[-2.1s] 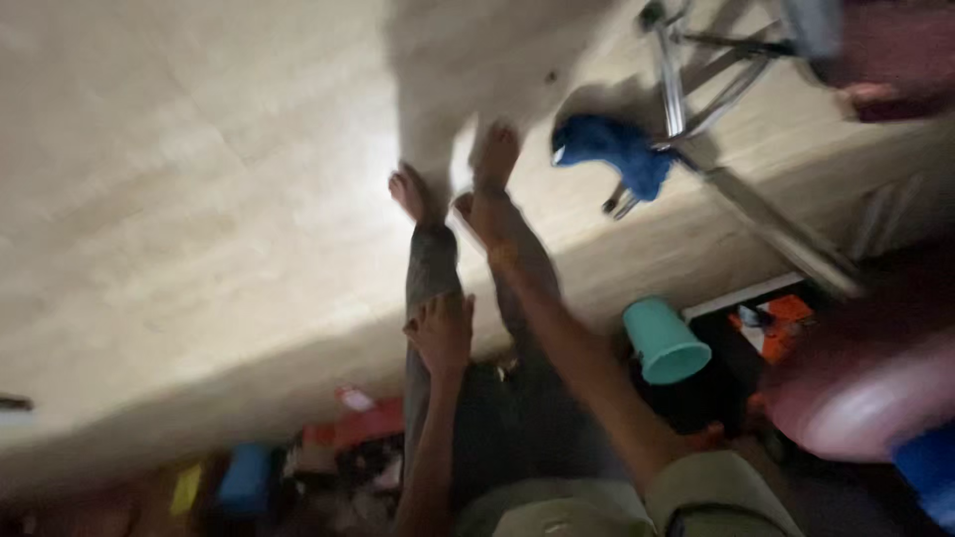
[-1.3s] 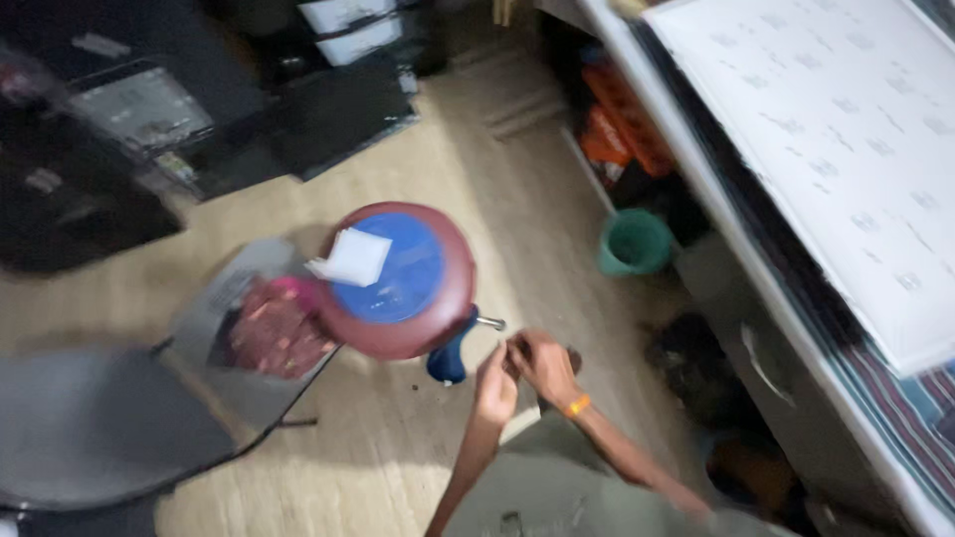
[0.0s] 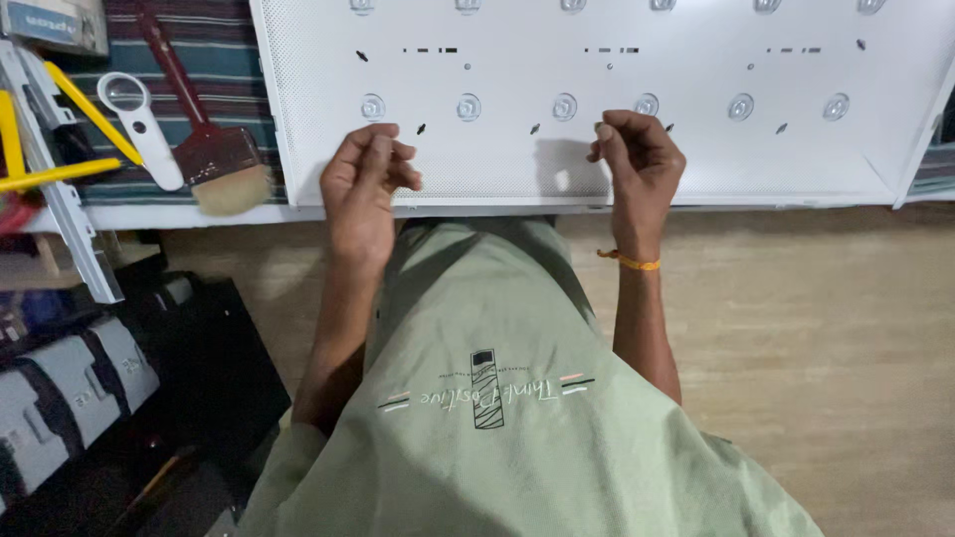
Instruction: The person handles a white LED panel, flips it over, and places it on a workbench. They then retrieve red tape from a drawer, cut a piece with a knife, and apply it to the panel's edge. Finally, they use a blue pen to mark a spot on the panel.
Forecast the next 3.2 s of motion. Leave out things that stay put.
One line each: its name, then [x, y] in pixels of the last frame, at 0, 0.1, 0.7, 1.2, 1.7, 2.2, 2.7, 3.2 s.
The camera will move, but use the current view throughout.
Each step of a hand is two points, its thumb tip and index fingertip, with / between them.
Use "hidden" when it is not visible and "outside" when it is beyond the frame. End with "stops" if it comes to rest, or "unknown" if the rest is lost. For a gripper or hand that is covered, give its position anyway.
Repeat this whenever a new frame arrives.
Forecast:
left hand: [380, 140]/[394, 131] [338, 114]/[352, 112] [276, 92]/[272, 76] [290, 86]/[291, 76] [289, 82]/[289, 80] [286, 74]/[287, 70] [250, 53]/[251, 38] [359, 70]/[391, 67]
right hand: [603, 128]/[605, 120] [620, 142]/[624, 137] [458, 89]/[457, 83] [409, 58]/[408, 62] unknown

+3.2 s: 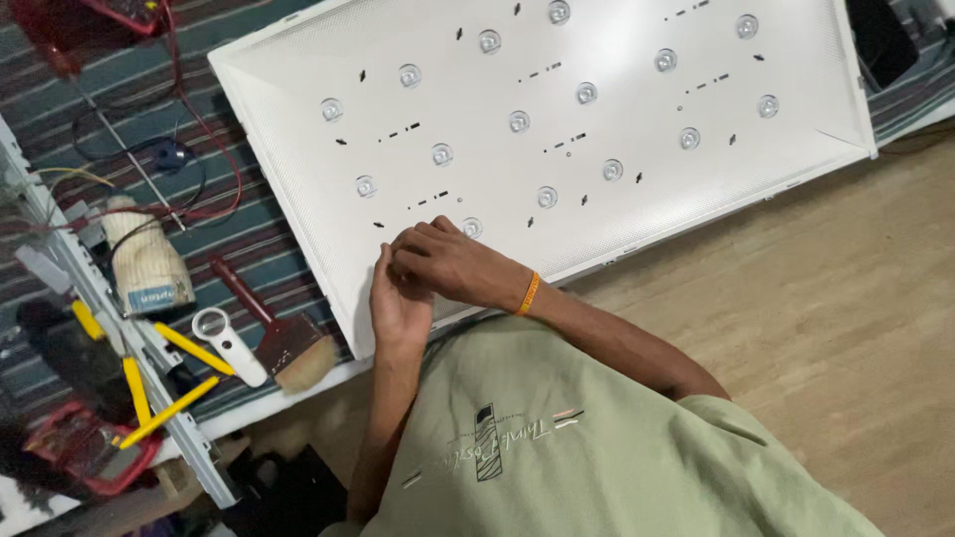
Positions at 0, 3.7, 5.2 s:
white perforated reflector sheet: [549, 119] [514, 78] [479, 91]
grey metal LED panel chassis: [549, 119] [513, 80] hidden
left hand: [380, 250]/[403, 237] [117, 161]/[142, 165] [320, 191]/[312, 175]
right hand: [415, 280]/[399, 268] outside [771, 176]/[783, 167]

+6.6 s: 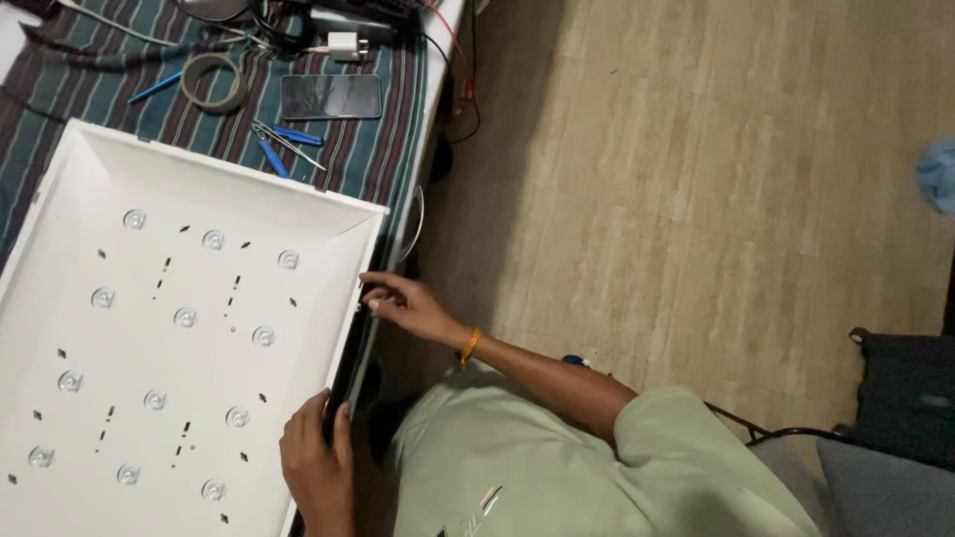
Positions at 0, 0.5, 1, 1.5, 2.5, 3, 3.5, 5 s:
white perforated reflector sheet: [164, 365] [174, 353] [161, 360] [129, 430] [126, 481] [136, 454] [178, 378] [146, 488]
left hand: [342, 408]/[322, 394] [351, 399]/[332, 386] [330, 406]/[313, 401] [324, 403]/[307, 401] [324, 375]/[306, 374] [338, 410]/[321, 410] [324, 434]/[309, 436] [290, 427]/[272, 437]
right hand: [367, 302]/[356, 273] [380, 284]/[356, 279] [369, 292]/[354, 276] [394, 288]/[377, 278] [422, 286]/[410, 285] [409, 247]/[377, 245] [392, 264]/[368, 254] [383, 199]/[337, 198]

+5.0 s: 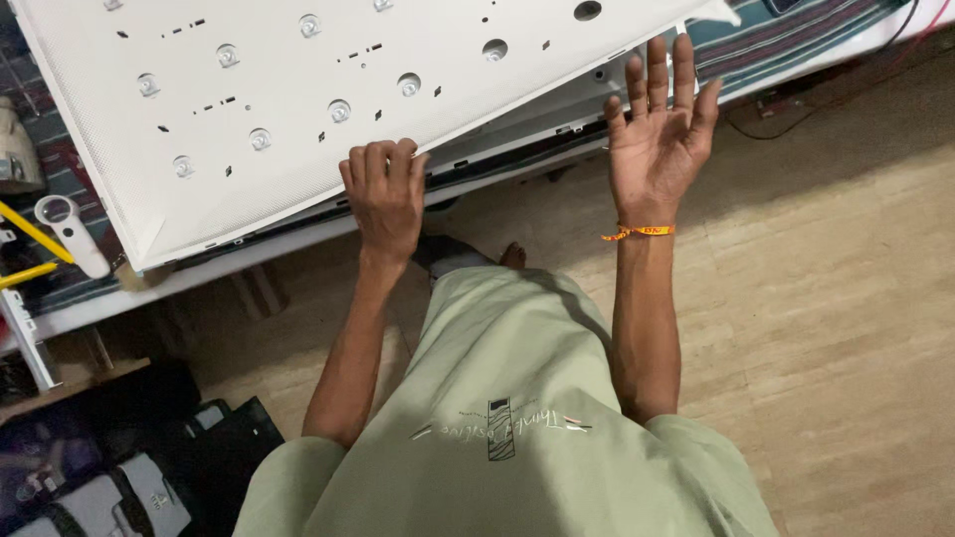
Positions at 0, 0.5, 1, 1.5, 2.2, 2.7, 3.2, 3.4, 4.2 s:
white perforated reflector sheet: [313, 67] [227, 76] [158, 120] [133, 112] [359, 46] [371, 53] [372, 58] [375, 59] [374, 71]
left hand: [427, 156]/[414, 145] [374, 83]/[361, 85] [284, 10]/[272, 23] outside/[338, 22] [423, 172]/[412, 155] [415, 173]/[407, 158] stops
right hand: [717, 90]/[680, 44] [739, 150]/[684, 119] [614, 199]/[619, 188] [563, 236]/[573, 220] [557, 240]/[565, 223] stops

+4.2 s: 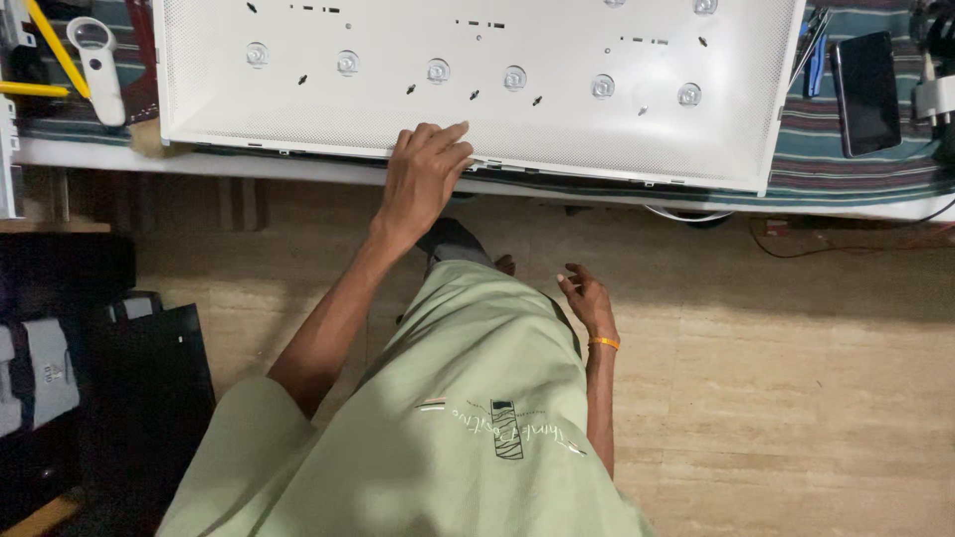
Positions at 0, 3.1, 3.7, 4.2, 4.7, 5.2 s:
white perforated reflector sheet: [477, 52] hidden hidden outside outside outside
right hand: [556, 272]/[566, 259] [522, 234]/[539, 227] [500, 233]/[517, 227] [496, 258]/[513, 254] [539, 296]/[551, 290] [694, 368]/[701, 363]

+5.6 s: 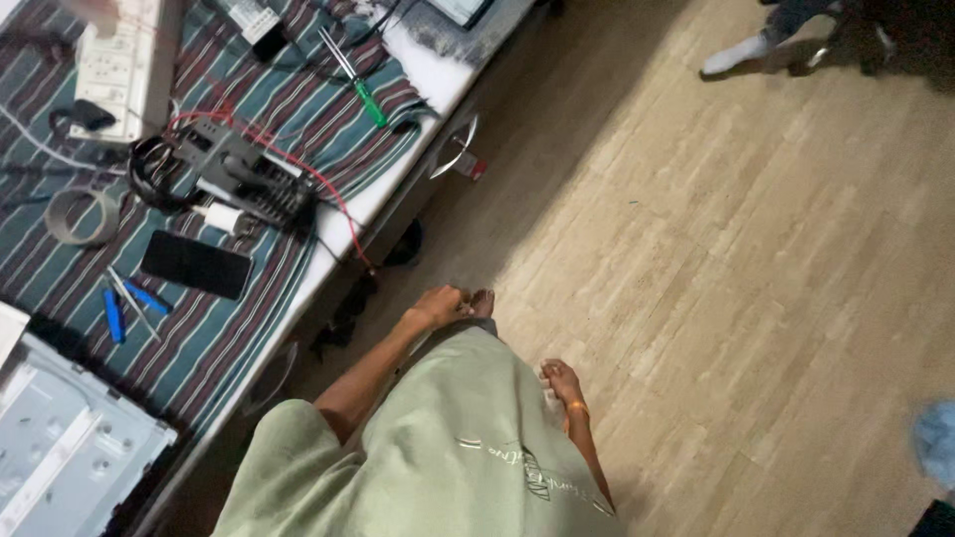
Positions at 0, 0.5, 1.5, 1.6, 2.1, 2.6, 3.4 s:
left hand: [483, 309]/[479, 298] [593, 180]/[583, 175] outside outside outside outside outside
right hand: [529, 354]/[529, 351] [626, 271]/[621, 279] outside outside outside outside outside

